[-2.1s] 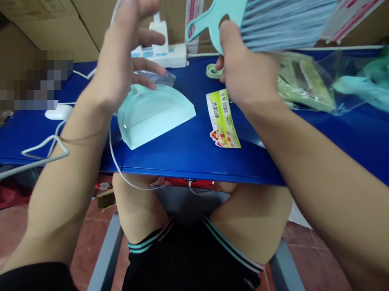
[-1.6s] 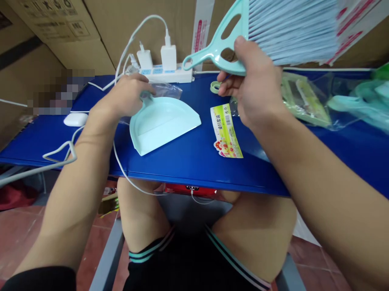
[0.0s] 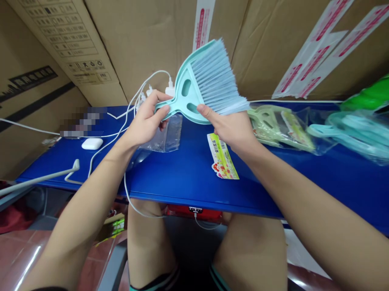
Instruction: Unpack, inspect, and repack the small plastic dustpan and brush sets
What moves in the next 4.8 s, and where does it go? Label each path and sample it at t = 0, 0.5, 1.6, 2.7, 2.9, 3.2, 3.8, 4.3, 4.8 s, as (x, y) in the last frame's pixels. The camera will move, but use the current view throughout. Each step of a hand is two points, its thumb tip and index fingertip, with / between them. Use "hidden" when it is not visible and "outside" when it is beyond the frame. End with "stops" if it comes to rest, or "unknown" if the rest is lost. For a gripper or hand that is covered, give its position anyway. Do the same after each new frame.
teal hand brush: (202, 87) (199, 83) (202, 107) (202, 120) (202, 120) (205, 117) (200, 120) (192, 130) (186, 131)
teal dustpan: (193, 81) (195, 83) (202, 101) (203, 114) (204, 115) (206, 112) (202, 114) (194, 125) (188, 127)
left hand: (169, 108)/(171, 103) (168, 104)/(167, 99) (153, 97)/(163, 106) (166, 134)/(166, 127) (165, 134)/(167, 126) (169, 130)/(167, 123) (166, 124)/(170, 115) (170, 128)/(173, 119) (170, 119)/(171, 113)

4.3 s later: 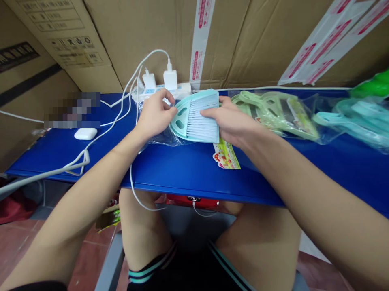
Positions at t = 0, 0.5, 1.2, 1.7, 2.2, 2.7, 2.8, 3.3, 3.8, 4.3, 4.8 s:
teal hand brush: (191, 119) (185, 119) (186, 116) (185, 121) (189, 114) (200, 76) (206, 71) (188, 81) (185, 83) (168, 71) (167, 72)
teal dustpan: (193, 115) (187, 116) (187, 113) (185, 117) (189, 109) (202, 71) (209, 65) (192, 76) (187, 80) (169, 69) (168, 69)
clear plastic bag: (161, 127) (161, 122) (161, 122) (168, 117) (176, 109) (196, 61) (204, 55) (189, 71) (189, 85) (179, 74) (177, 76)
yellow-green label card: (226, 153) (226, 153) (226, 153) (226, 153) (226, 153) (226, 153) (226, 153) (226, 153) (226, 153) (226, 153) (231, 92)
left hand: (168, 117)/(171, 106) (167, 107)/(169, 99) (167, 118)/(174, 106) (177, 118)/(183, 106) (179, 106)/(179, 100) (159, 73)/(147, 105) (175, 76)/(158, 108) (186, 84)/(179, 85) (191, 98)/(188, 95) (172, 83)/(177, 81) (172, 84)/(175, 84)
right hand: (196, 113)/(203, 100) (200, 110)/(195, 105) (201, 105)/(200, 95) (190, 110)/(194, 104) (196, 107)/(200, 103) (218, 87)/(224, 84) (221, 85)/(228, 83) (207, 86)/(214, 88) (207, 87)/(206, 90) (210, 123)/(210, 120) (241, 76)/(245, 81)

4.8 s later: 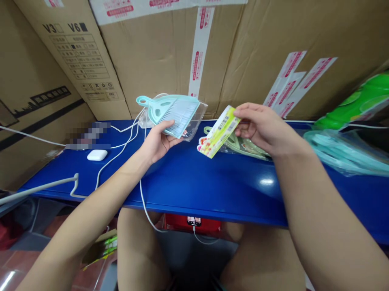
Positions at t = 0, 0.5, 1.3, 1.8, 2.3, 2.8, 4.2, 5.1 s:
teal hand brush: (173, 112) (180, 115) (183, 116) (184, 117) (183, 115) (185, 116) stops
teal dustpan: (174, 110) (182, 113) (185, 114) (186, 114) (185, 114) (186, 114) stops
clear plastic bag: (181, 116) (185, 120) (187, 122) (187, 122) (185, 121) (187, 122) (187, 123) (191, 123)
yellow-green label card: (219, 132) (223, 119) (212, 123) (209, 125) (202, 130) (205, 137) (204, 138) (204, 134)
left hand: (176, 120)/(178, 119) (184, 127)/(185, 124) (188, 127)/(189, 126) (188, 128)/(189, 126) (187, 127)/(188, 127) (190, 128)/(189, 126) (192, 128)/(190, 127) (199, 135)/(193, 132)
right hand: (227, 117)/(230, 120) (234, 107)/(232, 108) (223, 115)/(221, 117) (221, 115)/(219, 116) (202, 126)/(210, 119) (204, 127)/(205, 123) (204, 129)/(203, 124) (199, 130)/(211, 119)

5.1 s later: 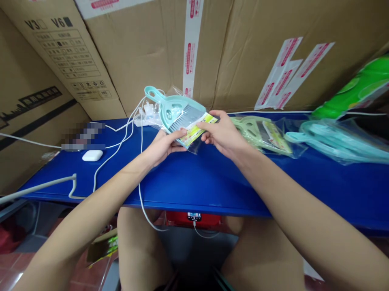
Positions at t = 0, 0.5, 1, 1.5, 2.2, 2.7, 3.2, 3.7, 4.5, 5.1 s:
teal hand brush: (180, 114) (183, 113) (178, 117) (176, 116) (178, 118) (178, 120) (183, 128) (185, 129) (181, 111) (182, 104)
teal dustpan: (182, 112) (185, 111) (180, 115) (177, 115) (179, 121) (180, 124) (184, 131) (186, 131) (182, 112) (184, 105)
clear plastic bag: (184, 119) (187, 119) (185, 123) (182, 124) (182, 123) (180, 119) (184, 126) (186, 128) (183, 116) (186, 107)
yellow-green label card: (197, 130) (197, 130) (192, 122) (186, 121) (180, 120) (182, 123) (185, 125) (187, 128) (185, 121) (185, 115)
left hand: (193, 130)/(187, 128) (195, 136)/(191, 128) (185, 127)/(188, 126) (182, 127)/(185, 126) (162, 120)/(177, 122) (159, 109)/(165, 131) (171, 122)/(171, 127) (166, 131)/(167, 127) (175, 124)/(160, 103) (167, 111)/(165, 106)
right hand: (194, 126)/(205, 114) (191, 122)/(207, 118) (194, 123)/(189, 122) (187, 133)/(190, 116) (206, 124)/(202, 121) (199, 114)/(206, 122) (197, 119)/(206, 120) (195, 117)/(210, 124) (200, 106)/(210, 104) (179, 112)/(183, 122)

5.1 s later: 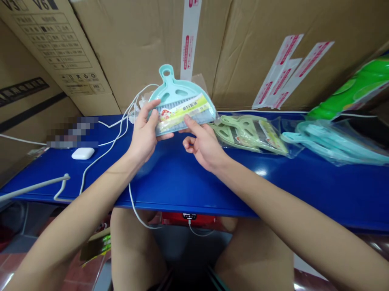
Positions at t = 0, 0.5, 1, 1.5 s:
teal hand brush: (178, 100) (186, 105) (181, 101) (191, 103)
teal dustpan: (180, 101) (188, 105) (183, 101) (193, 103)
clear plastic bag: (182, 103) (190, 109) (186, 104) (195, 107)
yellow-green label card: (182, 112) (191, 118) (187, 114) (196, 116)
left hand: (162, 107)/(161, 102) (181, 127)/(174, 118) (166, 123)/(169, 111) (177, 125)/(178, 111)
right hand: (175, 108)/(179, 119) (183, 104)/(192, 119) (189, 100)/(193, 113) (188, 111)/(192, 122)

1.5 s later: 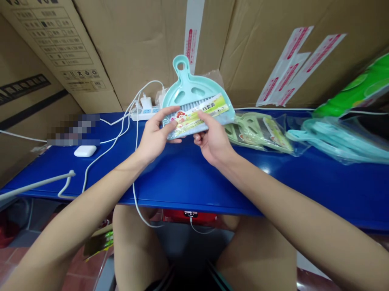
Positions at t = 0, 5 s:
bagged green dustpan set: (265, 132) (198, 136)
bagged green dustpan set: (243, 135) (184, 140)
left hand: (179, 122)/(180, 108) (172, 129)/(177, 123)
right hand: (191, 108)/(194, 119) (166, 264)/(172, 257)

